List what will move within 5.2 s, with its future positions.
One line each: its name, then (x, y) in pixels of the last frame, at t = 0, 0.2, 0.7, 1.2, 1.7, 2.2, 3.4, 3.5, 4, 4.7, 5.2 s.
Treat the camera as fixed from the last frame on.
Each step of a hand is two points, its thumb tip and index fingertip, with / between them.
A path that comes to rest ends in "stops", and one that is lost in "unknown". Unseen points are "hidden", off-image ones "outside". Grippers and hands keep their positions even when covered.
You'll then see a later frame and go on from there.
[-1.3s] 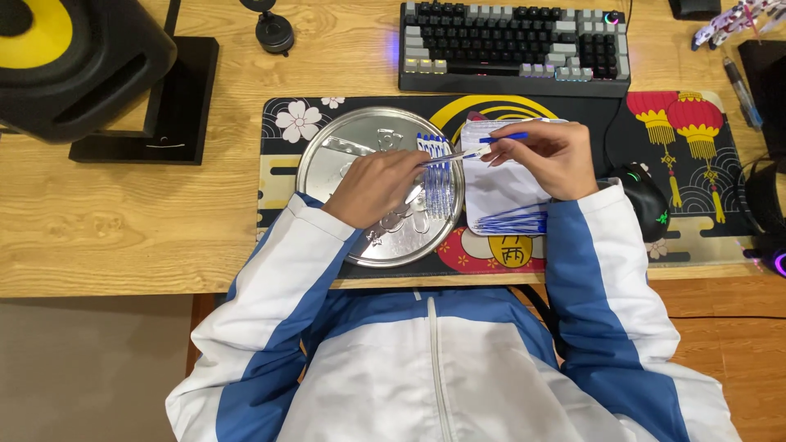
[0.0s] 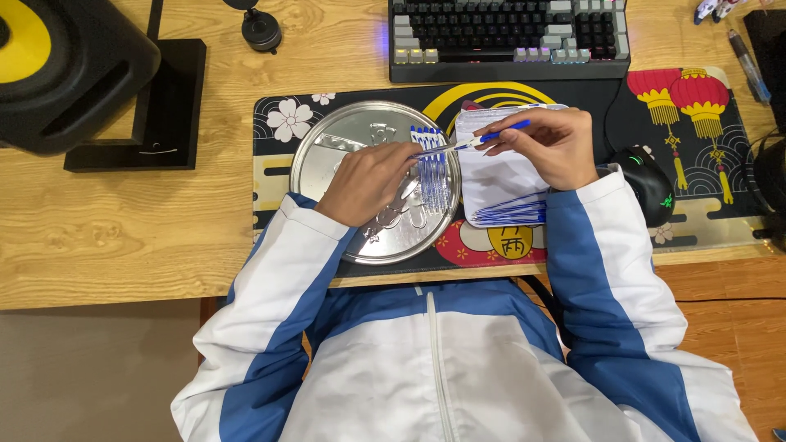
clear pen barrel with white clip: (445, 149) (446, 146) (450, 153) (450, 162) (446, 166) (450, 163) (415, 170) stops
blue pen refill with plunger: (504, 131) (503, 129) (496, 149) (486, 163) (465, 169) (465, 161) hidden hidden hidden hidden hidden
left hand: (411, 164)/(421, 156) (412, 160)/(423, 152) (412, 164)/(428, 154) (410, 167)/(432, 155) (408, 170)/(429, 159) (412, 173)/(434, 161) (413, 193)/(410, 147) (414, 194)/(409, 149) (413, 183)/(406, 149) stops
right hand: (501, 132)/(492, 129) (497, 133)/(491, 128) (477, 162)/(467, 147) (505, 165)/(464, 159) (482, 174)/(462, 168) (464, 168)/(454, 156) (479, 136)/(466, 112) (479, 137)/(464, 118) (476, 142)/(460, 137) (463, 164)/(450, 161) (464, 172)/(449, 171)

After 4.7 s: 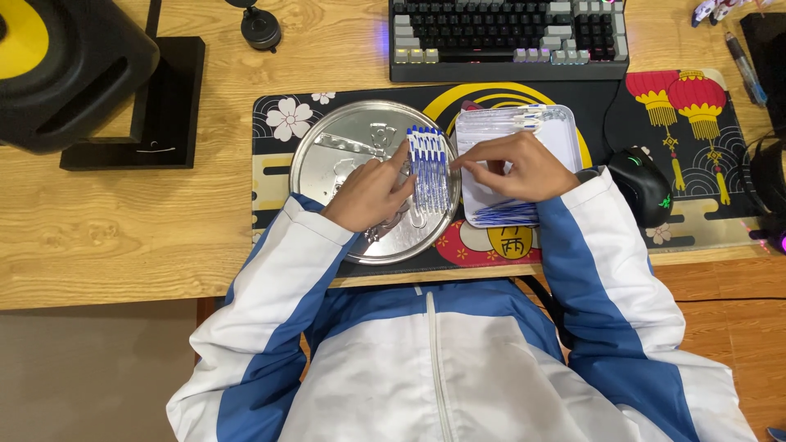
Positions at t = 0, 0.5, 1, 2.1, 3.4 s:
right hand: (463, 163)/(450, 160) (464, 171)/(449, 170) (464, 171)/(444, 163) (552, 137)/(553, 123) (521, 162)/(519, 153)

